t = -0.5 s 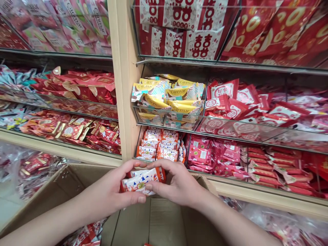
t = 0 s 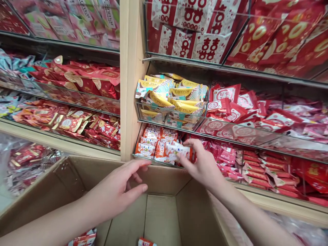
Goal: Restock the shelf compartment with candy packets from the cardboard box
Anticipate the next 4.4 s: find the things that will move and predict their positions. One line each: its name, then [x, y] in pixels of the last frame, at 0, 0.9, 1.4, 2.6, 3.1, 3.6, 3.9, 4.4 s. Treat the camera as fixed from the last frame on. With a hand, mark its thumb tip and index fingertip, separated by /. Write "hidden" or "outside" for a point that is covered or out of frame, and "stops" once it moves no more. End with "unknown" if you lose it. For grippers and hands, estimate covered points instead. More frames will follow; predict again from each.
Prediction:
bunch of white and orange candy packets: hidden hidden hidden hidden hidden hidden outside [137, 186]
left hand: [145, 184]/[152, 165] [143, 215]/[152, 215] [143, 222]/[151, 222] outside/[137, 228] [120, 244]/[134, 219] [123, 233]/[135, 212] [139, 191]/[146, 190] [144, 184]/[146, 164]
right hand: [179, 157]/[180, 149] [179, 142]/[178, 143] [181, 141]/[179, 142] [167, 166]/[167, 169] unknown

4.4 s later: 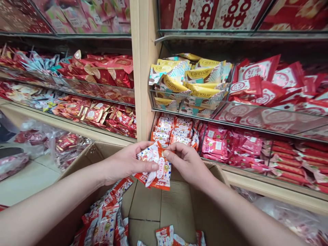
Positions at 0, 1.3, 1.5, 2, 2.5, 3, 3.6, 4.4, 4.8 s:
bunch of white and orange candy packets: [154, 167] [150, 179] [149, 181] [150, 180] [150, 181] [149, 177] [149, 152] [148, 149] [150, 161]
white and orange candy packet: [162, 169] [170, 121] hidden hidden hidden hidden hidden hidden hidden
white and orange candy packet: hidden hidden hidden hidden hidden hidden hidden [153, 151] [166, 153]
left hand: [160, 165]/[160, 149] [156, 188]/[163, 171] [153, 190]/[163, 173] [155, 190]/[164, 175] [155, 190]/[163, 176] [156, 184]/[163, 168] [160, 155]/[153, 134] [157, 149]/[152, 132] [164, 160]/[161, 151]
right hand: [163, 154]/[164, 154] [173, 121]/[175, 119] [168, 124]/[169, 119] [166, 125]/[168, 119] unknown

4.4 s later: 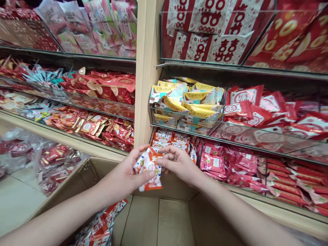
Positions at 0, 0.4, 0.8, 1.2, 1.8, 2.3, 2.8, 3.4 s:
bunch of white and orange candy packets: [148, 169] [150, 183] [156, 186] [157, 186] [158, 189] [157, 194] [157, 191] [154, 173]
white and orange candy packet: [153, 172] [168, 175] [162, 140] [159, 147] [157, 153] [156, 151] [156, 151] [159, 152]
left hand: [158, 169]/[152, 149] [165, 182]/[161, 170] [166, 193]/[164, 185] [163, 195]/[165, 189] [162, 199]/[165, 197] [162, 203]/[164, 202] [162, 201]/[163, 200] [162, 173]/[157, 162]
right hand: [156, 162]/[158, 154] [170, 171]/[170, 160] [163, 142]/[161, 137] [164, 145]/[162, 145] [157, 153]/[157, 151] [156, 159]/[159, 147] [158, 146]/[159, 146] [162, 173]/[164, 171]

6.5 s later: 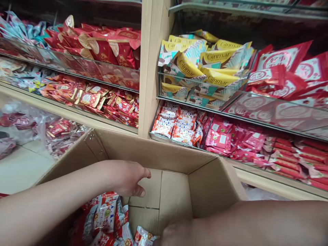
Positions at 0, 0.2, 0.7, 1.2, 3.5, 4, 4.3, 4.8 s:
white and orange candy packet: hidden [156, 240] [154, 168] [162, 156] hidden hidden hidden hidden
left hand: [145, 193]/[152, 178] [145, 195]/[154, 178] [166, 162]/[168, 145] [171, 149]/[165, 128] [171, 181]/[177, 181] [168, 190]/[175, 189] [167, 193]/[172, 193] [164, 198]/[171, 195]
right hand: outside [166, 242]/[163, 245] [163, 166]/[169, 167] [175, 146]/[177, 149] unknown

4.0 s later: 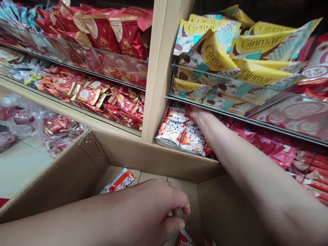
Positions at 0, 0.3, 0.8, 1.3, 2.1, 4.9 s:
left hand: [182, 224]/[190, 221] [180, 230]/[186, 227] [176, 236]/[183, 228] [169, 235]/[179, 225] [163, 238]/[177, 223] [144, 241]/[157, 211]

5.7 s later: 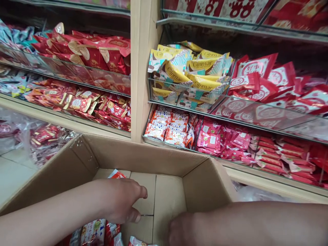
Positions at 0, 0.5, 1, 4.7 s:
white and orange candy packet: hidden [158, 184] [162, 172] [146, 187]
left hand: [137, 217]/[147, 197] [156, 201]/[164, 178] [166, 172]/[164, 171] [151, 194]/[150, 185]
right hand: outside [163, 186]/[167, 185] [167, 165]/[171, 163] [153, 193]/[152, 182]

